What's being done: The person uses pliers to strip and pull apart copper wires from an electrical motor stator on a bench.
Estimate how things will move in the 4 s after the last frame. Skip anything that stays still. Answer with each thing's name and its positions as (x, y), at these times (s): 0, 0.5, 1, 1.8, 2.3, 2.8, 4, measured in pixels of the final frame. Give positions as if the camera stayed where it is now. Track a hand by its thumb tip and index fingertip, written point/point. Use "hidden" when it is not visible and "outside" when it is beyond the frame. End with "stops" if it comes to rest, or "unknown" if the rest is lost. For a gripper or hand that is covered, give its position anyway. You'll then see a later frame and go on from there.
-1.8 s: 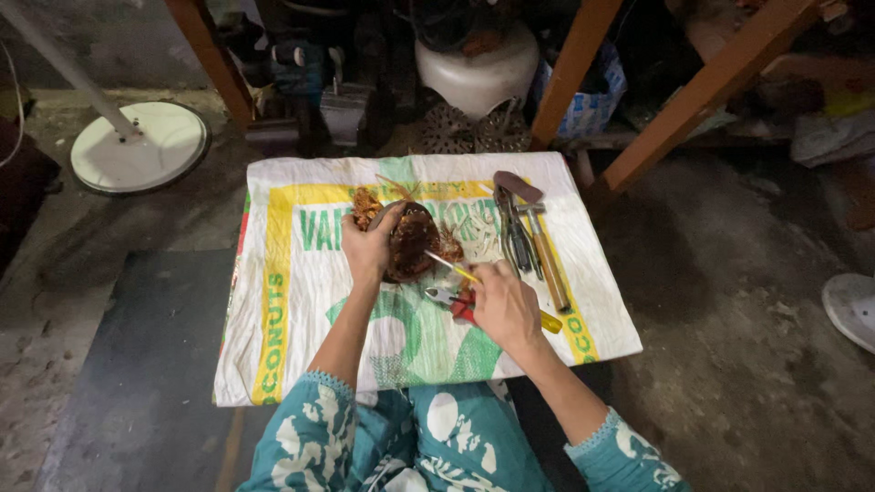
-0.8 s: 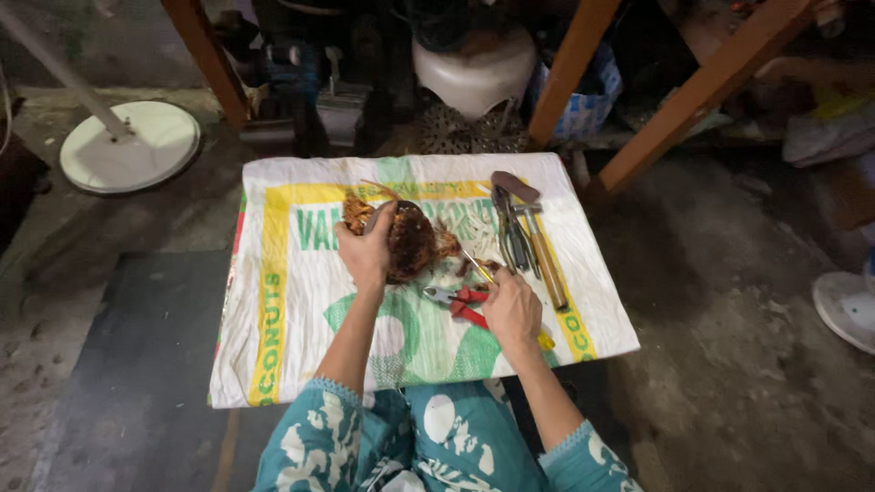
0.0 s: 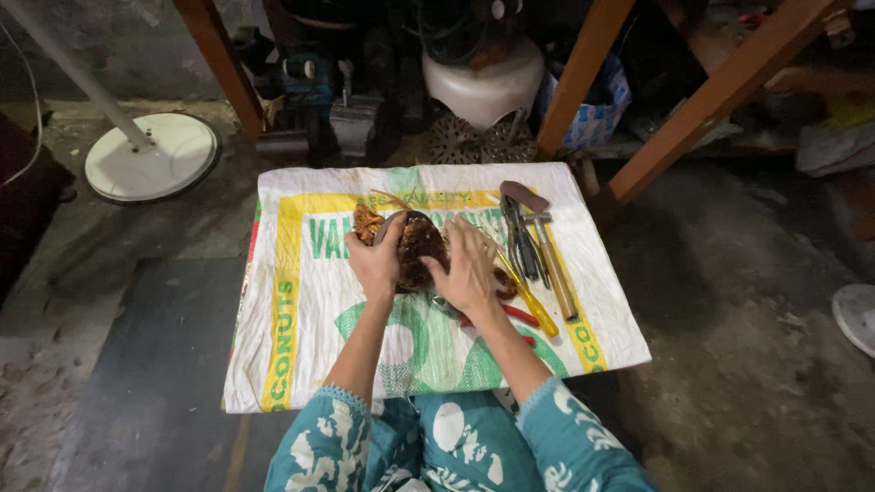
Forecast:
tangled bunch of copper wire: (454, 258) (453, 271) (452, 269) (445, 274) (449, 273) hidden hidden
right hand: (431, 258)/(451, 226) (455, 261)/(464, 266) (473, 275)/(466, 257) (448, 268)/(449, 270) (453, 275)/(452, 272) (453, 283)/(437, 270) (444, 294)/(446, 288)

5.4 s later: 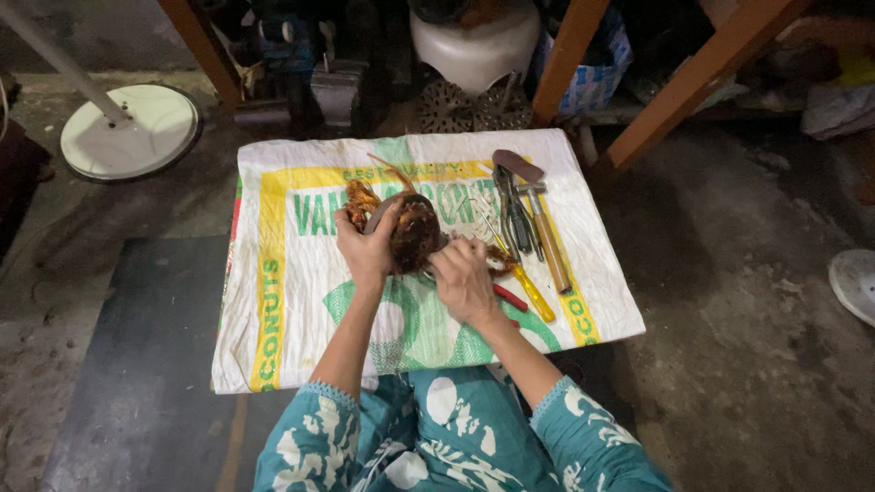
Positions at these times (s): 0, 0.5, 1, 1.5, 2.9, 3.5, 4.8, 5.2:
tangled bunch of copper wire: hidden (454, 250) (458, 251) (441, 254) (433, 249) (435, 255) (496, 234) (496, 233)
left hand: (394, 205)/(364, 210) (407, 212)/(375, 211) (394, 202)/(366, 207) (399, 207)/(371, 209) (399, 197)/(370, 197) (447, 204)/(421, 166) (436, 215)/(398, 190) (439, 210)/(399, 189)
right hand: (432, 266)/(431, 259) (457, 248)/(457, 257) (470, 248)/(476, 243) (440, 255)/(446, 250) (432, 248)/(443, 248) (432, 265)/(430, 251) (507, 191)/(505, 205) (492, 198)/(496, 210)

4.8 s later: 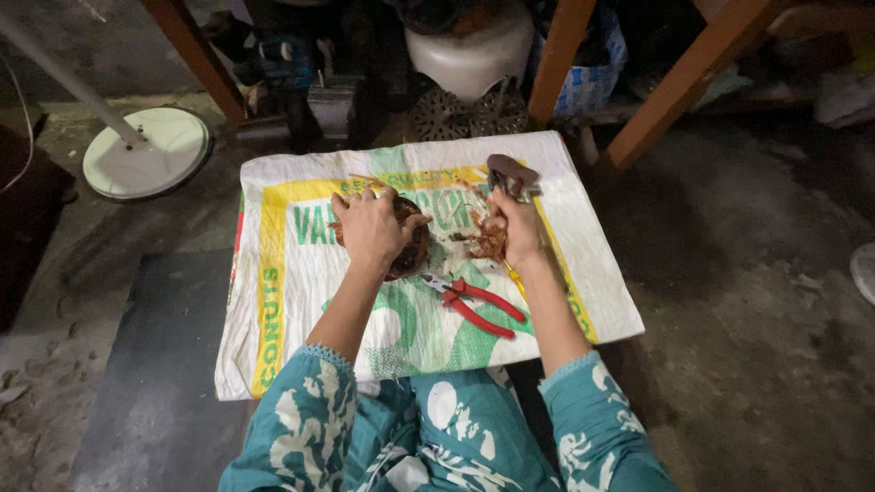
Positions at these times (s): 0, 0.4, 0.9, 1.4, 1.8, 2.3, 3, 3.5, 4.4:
red-handled cutting pliers: (462, 295) (462, 295) (462, 295) (462, 295) (462, 295) (462, 295) (462, 295) (465, 275) (460, 268)
left hand: (427, 218)/(389, 195) (429, 213)/(390, 194) (429, 218)/(390, 194) (427, 220)/(390, 202) (425, 217)/(391, 197) (426, 213)/(389, 190) (422, 209)/(387, 185) (412, 196)/(384, 192) (413, 192)/(408, 182)
right hand: (498, 193)/(496, 206) (485, 200)/(490, 212) (487, 211)/(519, 178) (435, 289)/(444, 273) (423, 295)/(438, 272) (425, 292)/(441, 269) (426, 288)/(438, 265) (438, 266)/(449, 256) (448, 289)/(467, 261)

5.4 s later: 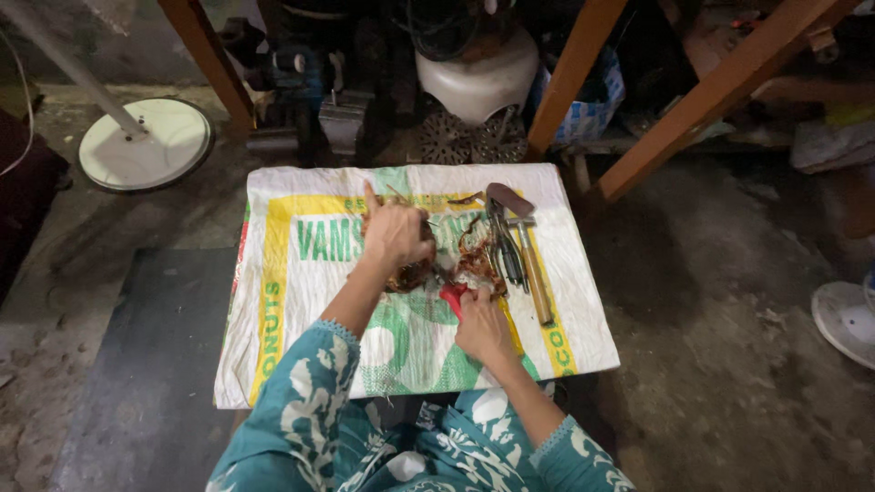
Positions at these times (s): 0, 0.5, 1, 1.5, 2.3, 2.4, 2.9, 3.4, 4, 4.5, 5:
left hand: (425, 245)/(421, 221) (424, 238)/(406, 223) (419, 234)/(405, 223) (421, 241)/(404, 221) (422, 243)/(407, 226) (420, 241)/(407, 227) (391, 252)/(407, 223) (389, 250)/(397, 221) (400, 255)/(399, 226) (407, 261)/(409, 226) (395, 255)/(399, 222)

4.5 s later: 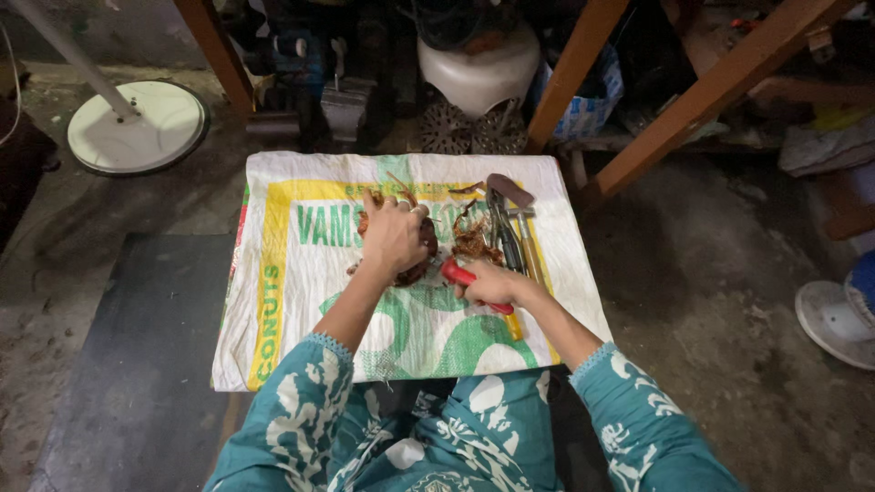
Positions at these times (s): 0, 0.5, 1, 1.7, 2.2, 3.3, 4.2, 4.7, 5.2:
red-handled cutting pliers: (463, 277) (459, 276) (458, 281) (466, 275) (464, 270) (464, 311) (525, 272) (504, 281) (492, 297)
left hand: (416, 247)/(418, 212) (404, 240)/(408, 208) (405, 238)/(404, 207) (406, 244)/(409, 212) (411, 251)/(415, 212) (399, 234)/(394, 205) stops
right hand: (472, 299)/(462, 295) (472, 296)/(466, 286) (473, 305)/(472, 297) (488, 304)/(464, 294) (481, 289)/(464, 284) (466, 343)/(459, 333) (517, 300)/(512, 291) (506, 304)/(490, 293) (496, 331)/(476, 310)

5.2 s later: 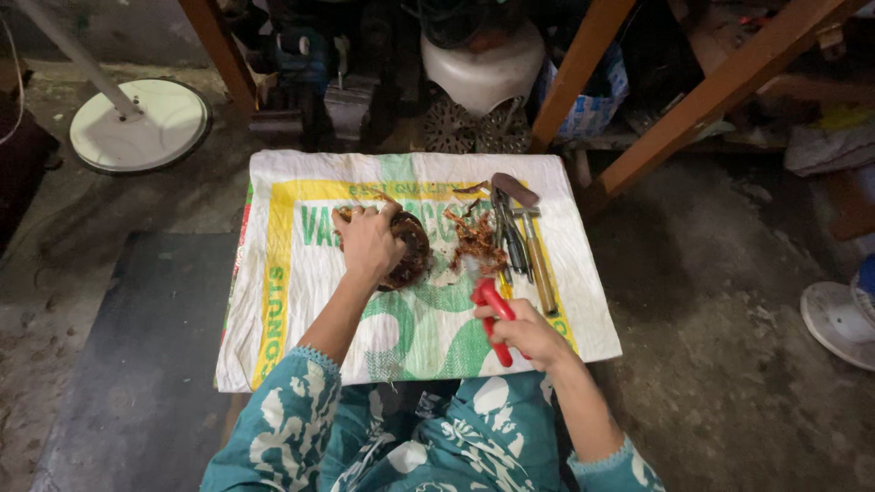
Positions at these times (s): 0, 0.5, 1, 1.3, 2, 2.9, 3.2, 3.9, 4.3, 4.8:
red-handled cutting pliers: (492, 302) (458, 300) (455, 299) (452, 299) (454, 296) (454, 294) (465, 300) (462, 290) (465, 279) (462, 281)
left hand: (397, 240)/(395, 209) (406, 240)/(405, 212) (403, 248)/(406, 212) (403, 249)/(408, 212) (401, 248)/(411, 215) (391, 242)/(397, 210) (395, 242)/(399, 208) (410, 247)/(409, 212) (414, 251)/(421, 218) (411, 256)/(420, 216)
right hand: (496, 337)/(477, 315) (461, 324)/(477, 324) (468, 324)/(473, 321) (465, 319)/(466, 314) (467, 322)/(464, 308) (466, 317)/(465, 307) (479, 333)/(478, 306) (476, 316)/(476, 306) (488, 303)/(487, 299) (487, 303)/(473, 304)

